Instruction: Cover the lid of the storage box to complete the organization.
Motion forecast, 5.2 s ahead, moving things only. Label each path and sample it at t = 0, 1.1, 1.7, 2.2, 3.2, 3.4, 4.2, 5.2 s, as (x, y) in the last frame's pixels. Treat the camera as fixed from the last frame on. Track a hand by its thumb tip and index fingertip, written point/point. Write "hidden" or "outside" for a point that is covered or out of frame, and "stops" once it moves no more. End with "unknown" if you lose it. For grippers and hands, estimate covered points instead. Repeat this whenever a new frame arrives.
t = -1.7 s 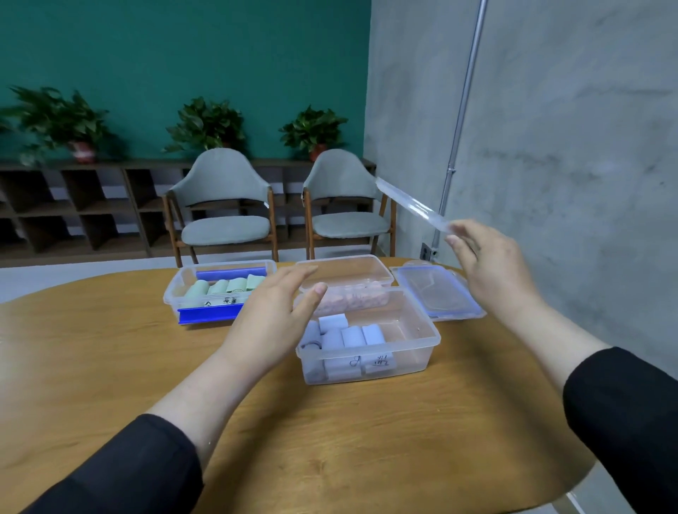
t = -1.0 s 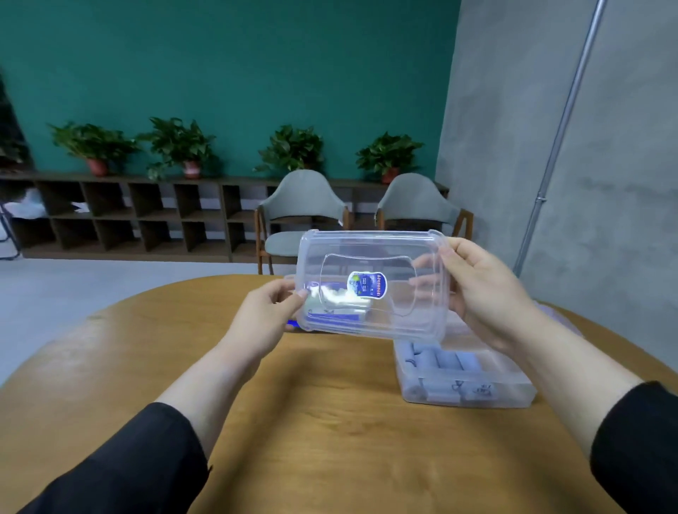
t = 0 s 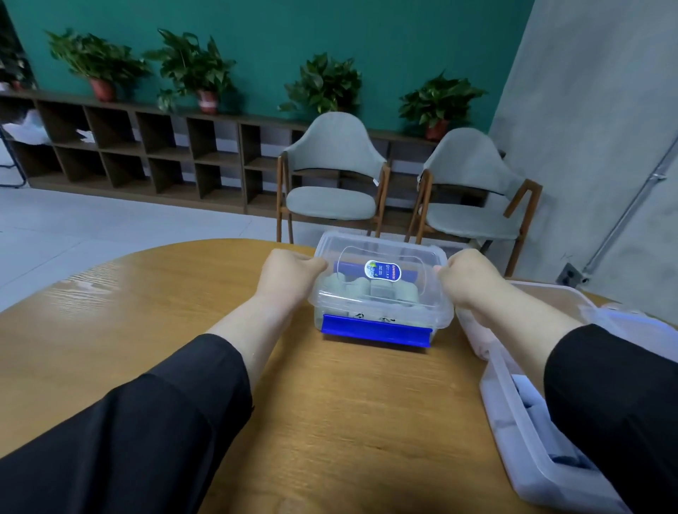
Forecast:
clear lid with blue label: (382, 276) (341, 317) (328, 323) (336, 318) (367, 274) stops
clear box with blue latches and green rolls: (377, 315) (337, 351) (317, 364) (324, 357) (368, 302) stops
left hand: (320, 267)/(315, 278) (287, 284)/(279, 279) (275, 325)/(273, 314) (280, 306)/(292, 303) (336, 279)/(340, 271) (425, 323)/(421, 322) (479, 396)/(476, 373) (475, 392)/(469, 378)
right hand: (438, 268)/(443, 281) (392, 298)/(425, 280) (330, 352)/(343, 338) (344, 339)/(391, 316) (424, 280)/(423, 255) (653, 292)/(637, 272) outside (624, 441)/(638, 441)

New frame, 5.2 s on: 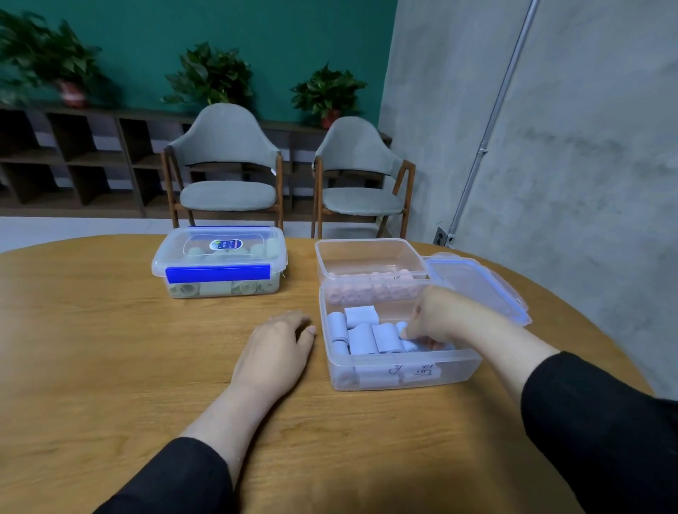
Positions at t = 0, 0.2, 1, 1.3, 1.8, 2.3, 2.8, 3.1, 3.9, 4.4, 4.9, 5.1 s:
pale blue paper roll: (408, 335) (408, 336) (229, 336) (194, 419) (194, 411) (191, 403) (189, 392) (189, 380) (254, 348) (418, 309) (412, 335) (411, 334)
left hand: (310, 326)/(311, 318) (308, 326)/(308, 317) (191, 321)/(206, 332) (168, 403)/(175, 376) (173, 381)/(180, 378) (176, 377)/(184, 382) (161, 374)/(173, 370) (146, 371)/(161, 373) (238, 351)/(257, 313) (333, 332)/(344, 316) (339, 339)/(346, 324) (339, 338)/(344, 322)
right hand: (407, 335)/(419, 335) (406, 339)/(417, 339) (225, 345)/(239, 330) (175, 464)/(177, 448) (171, 456)/(167, 426) (179, 414)/(166, 402) (175, 396)/(169, 389) (175, 400)/(176, 364) (244, 351)/(237, 345) (424, 307)/(437, 313) (412, 336)/(426, 329) (409, 336)/(424, 331)

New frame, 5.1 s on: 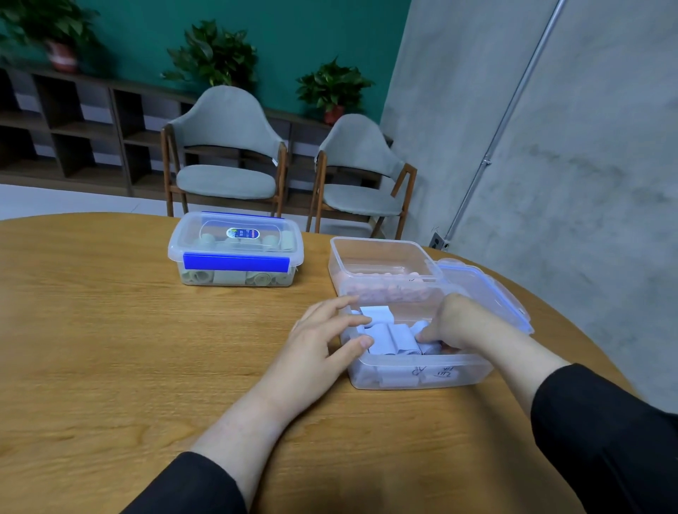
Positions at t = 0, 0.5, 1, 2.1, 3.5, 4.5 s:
clear lid with blue rim: (485, 293) (485, 293) (485, 293) (495, 305) (443, 277) (424, 311)
left hand: (368, 337)/(371, 321) (366, 337)/(370, 321) (366, 336)/(372, 320) (321, 331)/(312, 306) (362, 252)/(359, 276) (355, 287)/(344, 308)
right hand: (424, 338)/(440, 334) (418, 331)/(434, 332) (422, 321)/(436, 327) (511, 344)/(503, 329) (516, 274)/(512, 282) (488, 301)/(504, 324)

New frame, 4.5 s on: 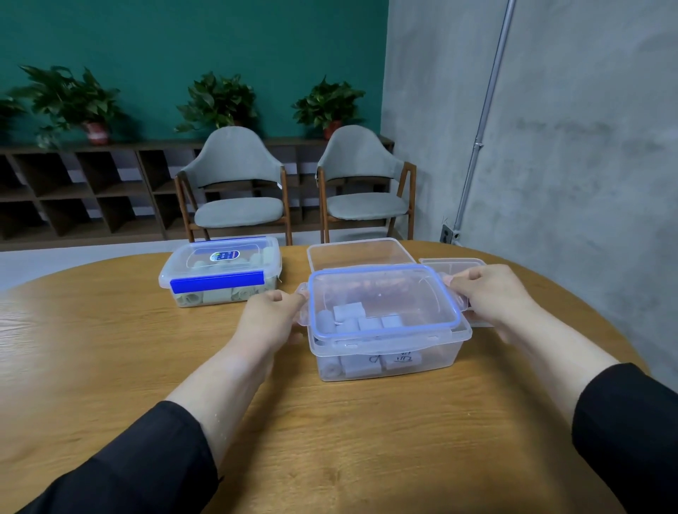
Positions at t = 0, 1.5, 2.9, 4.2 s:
clear lid with blue rim: (383, 301) (368, 249) (363, 248) (359, 247)
left hand: (307, 287)/(305, 308) (316, 239)/(318, 254) (360, 266)/(358, 240) (292, 317)/(292, 304)
right hand: (447, 283)/(464, 303) (416, 249)/(417, 250) (363, 239)/(368, 226) (454, 334)/(448, 307)

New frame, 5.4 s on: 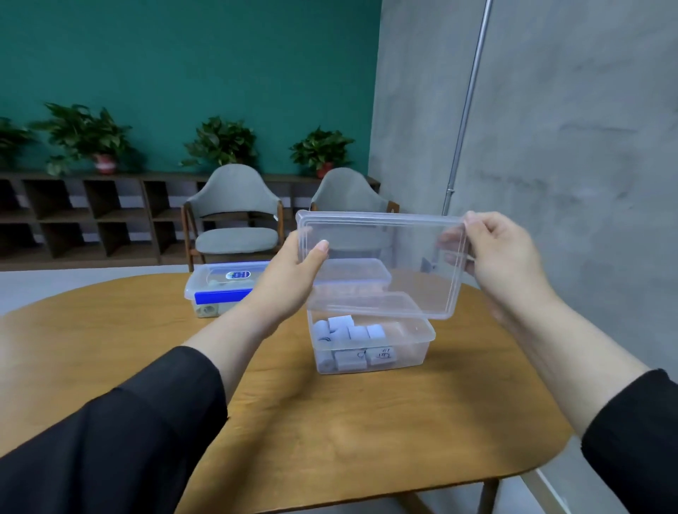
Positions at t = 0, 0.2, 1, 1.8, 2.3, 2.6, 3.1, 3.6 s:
plain clear lid: (381, 263) (368, 267) (368, 318) (368, 325) (369, 327) (369, 328) (356, 326) (189, 329)
large clear box of blue rolls: (370, 336) (370, 336) (370, 336) (368, 348) (370, 350) (370, 350) (355, 346) (194, 355)
left hand: (323, 239)/(323, 230) (303, 248)/(310, 256) (314, 299)/(321, 314) (316, 306)/(308, 288) (362, 311)/(347, 291) (362, 313)/(348, 292) (357, 349)/(353, 320) (173, 359)/(181, 326)
right hand: (468, 214)/(455, 226) (446, 248)/(433, 260) (427, 315)/(440, 331) (428, 327)/(425, 311) (396, 304)/(395, 293) (393, 307)/(393, 295) (377, 340)/(370, 315) (201, 352)/(198, 332)

